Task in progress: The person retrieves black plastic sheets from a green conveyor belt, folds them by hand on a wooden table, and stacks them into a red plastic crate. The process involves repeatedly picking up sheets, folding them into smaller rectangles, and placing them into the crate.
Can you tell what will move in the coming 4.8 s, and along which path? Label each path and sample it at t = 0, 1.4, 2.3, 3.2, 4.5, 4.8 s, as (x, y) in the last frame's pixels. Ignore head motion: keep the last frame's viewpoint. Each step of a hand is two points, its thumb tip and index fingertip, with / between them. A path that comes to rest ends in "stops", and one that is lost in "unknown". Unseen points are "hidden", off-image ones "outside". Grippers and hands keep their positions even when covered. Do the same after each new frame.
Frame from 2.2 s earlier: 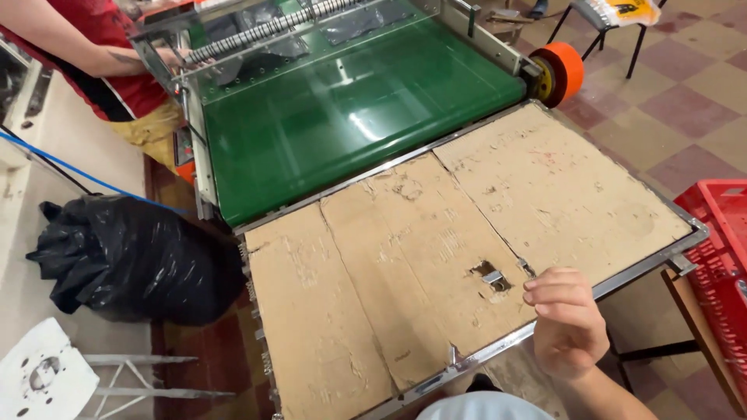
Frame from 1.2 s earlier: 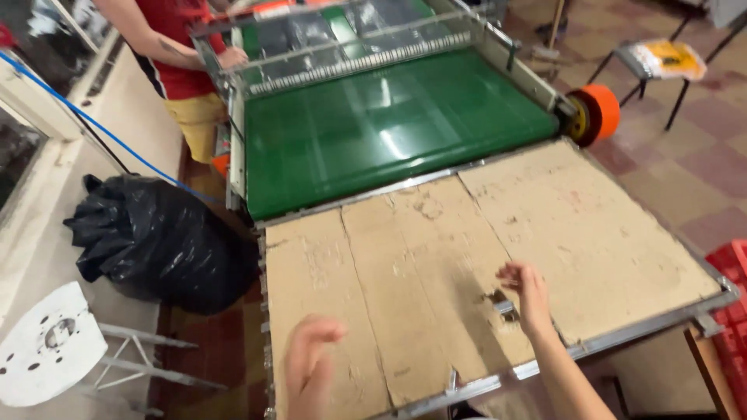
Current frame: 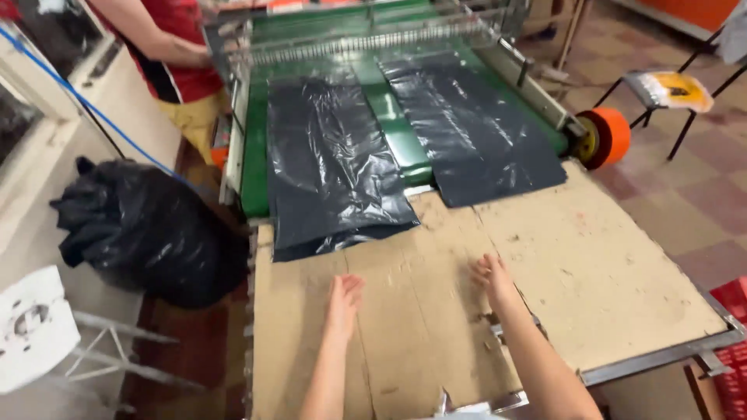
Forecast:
black plastic sheets: (333, 169) (332, 249) (337, 252) (346, 261) (337, 230) (350, 267)
left hand: (336, 276)/(348, 274) (373, 374)/(373, 383) (376, 379)/(377, 380) unknown
right hand: (486, 252)/(483, 254) (390, 273)/(386, 262) (387, 271)/(390, 249) (416, 337)/(414, 321) (395, 241)/(391, 245) (450, 309)/(449, 310)

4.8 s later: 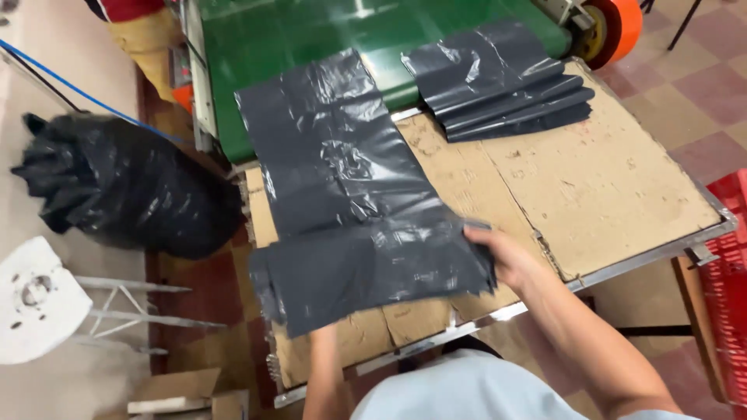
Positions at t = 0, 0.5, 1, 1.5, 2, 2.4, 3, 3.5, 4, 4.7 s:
black plastic sheets: (350, 198) (358, 220) (352, 190) (370, 220) (362, 224) (356, 215) (356, 218) (358, 250) (366, 250) (379, 262)
left hand: (327, 270)/(322, 270) (293, 342)/(283, 332) (332, 285)/(285, 276) (332, 309)/(336, 292) (266, 213)/(279, 216) (291, 218)/(267, 220) (314, 194)/(319, 203) (255, 224)/(268, 229) (351, 242)/(321, 220) (307, 261)/(321, 268)
right hand: (457, 228)/(455, 229) (458, 259)/(459, 241) (438, 206)/(436, 204) (507, 255)/(537, 225) (451, 126)/(423, 145) (396, 140)/(383, 143) (375, 136)/(372, 129) (424, 231)/(420, 228) (365, 224)/(370, 190) (399, 283)/(398, 296)

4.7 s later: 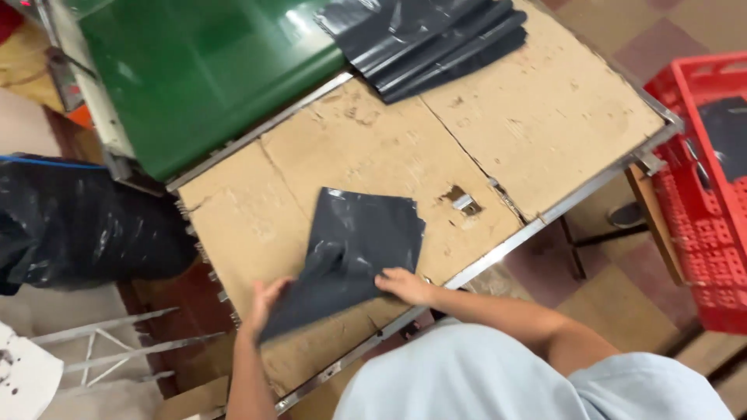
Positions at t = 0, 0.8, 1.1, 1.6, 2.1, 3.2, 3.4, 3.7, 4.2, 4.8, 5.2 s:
black plastic sheets: (350, 257) (318, 264) stops
black plastic sheets: (426, 41) (413, 43) (420, 30) (465, 30) (513, 123) (443, 116) (440, 120) (439, 116) (465, 134) (468, 128) (467, 121)
left hand: (274, 282)/(291, 282) (397, 114)/(377, 107) (396, 94)/(390, 88) (394, 126)/(385, 128) (433, 166)/(446, 164) (369, 97)/(365, 108) (366, 97)/(364, 110) (413, 87)/(406, 91) (357, 123)/(377, 131) (422, 125)/(383, 106) (453, 186)/(436, 160)
right hand: (373, 279)/(376, 290) (521, 43)/(528, 27) (523, 41)/(523, 33) (558, 18)/(559, 12) (637, 91)/(620, 89) (480, 21)/(480, 26) (460, 31)/(480, 15) (457, 27)/(463, 15) (551, 75)/(546, 70) (442, 120)/(429, 101) (464, 169)/(450, 138)

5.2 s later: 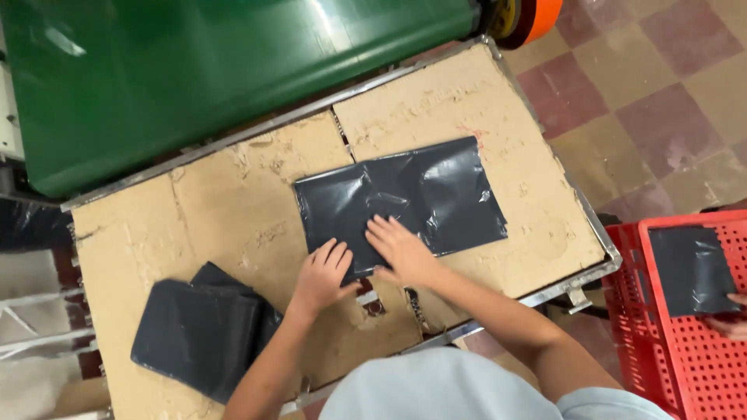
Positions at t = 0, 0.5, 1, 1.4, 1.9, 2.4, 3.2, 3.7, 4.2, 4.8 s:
black plastic sheets: (201, 333) (201, 333) (201, 333) (201, 333) (223, 331) (237, 332) (238, 363) (677, 314) (651, 280) hidden
black plastic sheets: (399, 205) (425, 224) (442, 217) (421, 247) (336, 290) (164, 371) outside (738, 350) (687, 292) (678, 320)
left hand: (362, 280)/(350, 248) (370, 186)/(391, 221) (399, 205)/(381, 204) (401, 232)/(391, 219) (151, 316)/(153, 308) (169, 283)/(191, 274) (237, 337)/(230, 312) (403, 312)/(400, 294) (407, 308)/(404, 298) (183, 215)/(209, 218)
right hand: (374, 268)/(365, 232) (443, 276)/(430, 271) (476, 262)/(472, 252) (463, 213)/(459, 200) (395, 261)/(409, 267) (241, 326)/(245, 323) (266, 358)/(274, 320) (735, 365)/(727, 355) (677, 307)/(681, 309) (363, 184)/(369, 142)

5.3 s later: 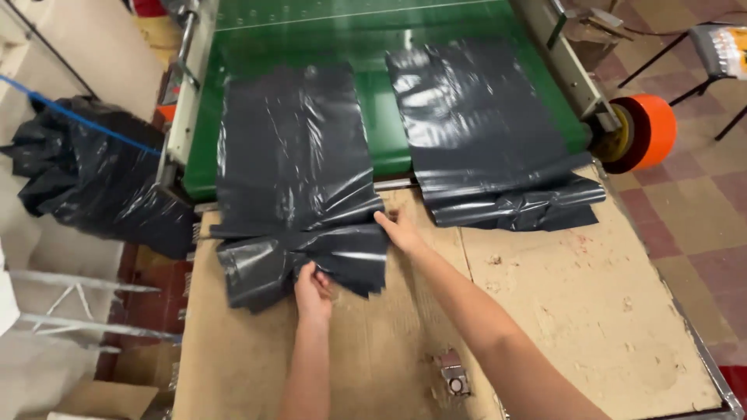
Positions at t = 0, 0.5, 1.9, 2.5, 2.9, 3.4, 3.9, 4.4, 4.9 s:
black plastic sheets: (298, 187) (290, 355) (284, 307) (303, 306) (293, 319) (304, 357) (302, 360) (314, 377) (284, 370)
left hand: (313, 261)/(313, 271) outside (214, 406)/(210, 408) (276, 305)/(269, 292) (176, 292)/(232, 289) (240, 332)/(211, 314) outside/(225, 375) (235, 365)/(261, 376) (254, 342)/(232, 329)
right hand: (371, 213)/(386, 212) (410, 395)/(382, 364) (393, 336)/(403, 328) (340, 223)/(340, 183) (333, 258)/(334, 252) (339, 375)/(344, 352) (349, 326)/(365, 292) outside (499, 309)/(504, 297)

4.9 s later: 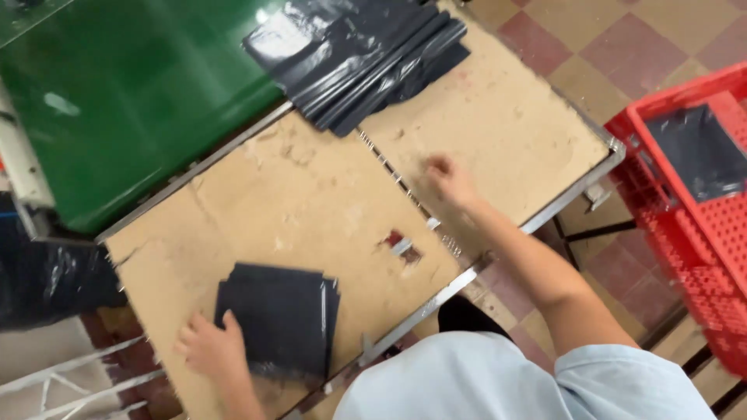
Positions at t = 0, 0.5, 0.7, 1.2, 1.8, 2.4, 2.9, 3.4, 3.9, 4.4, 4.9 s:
black plastic sheets: (356, 56) (358, 52) (363, 40) (417, 150) (452, 252) (540, 301) (387, 148) (385, 143) (412, 175) (426, 173) (436, 177)
left hand: (234, 313)/(208, 314) (337, 140)/(322, 145) (332, 128)/(325, 134) (335, 219)/(319, 217) (449, 370)/(432, 361) (475, 400)/(476, 389) (307, 154)/(294, 161) (337, 139)/(325, 145) (294, 187)/(320, 185) (402, 193)/(376, 171) (450, 260)/(433, 260)
right hand: (425, 173)/(426, 161) (444, 59)/(451, 46) (444, 55)/(451, 44) (557, 136)/(564, 124) (569, 277)/(572, 219) (732, 222)/(687, 212) (423, 77)/(415, 78) (383, 65)/(381, 58) (481, 152)/(475, 150) (397, 174)/(390, 142) (453, 252)/(430, 227)

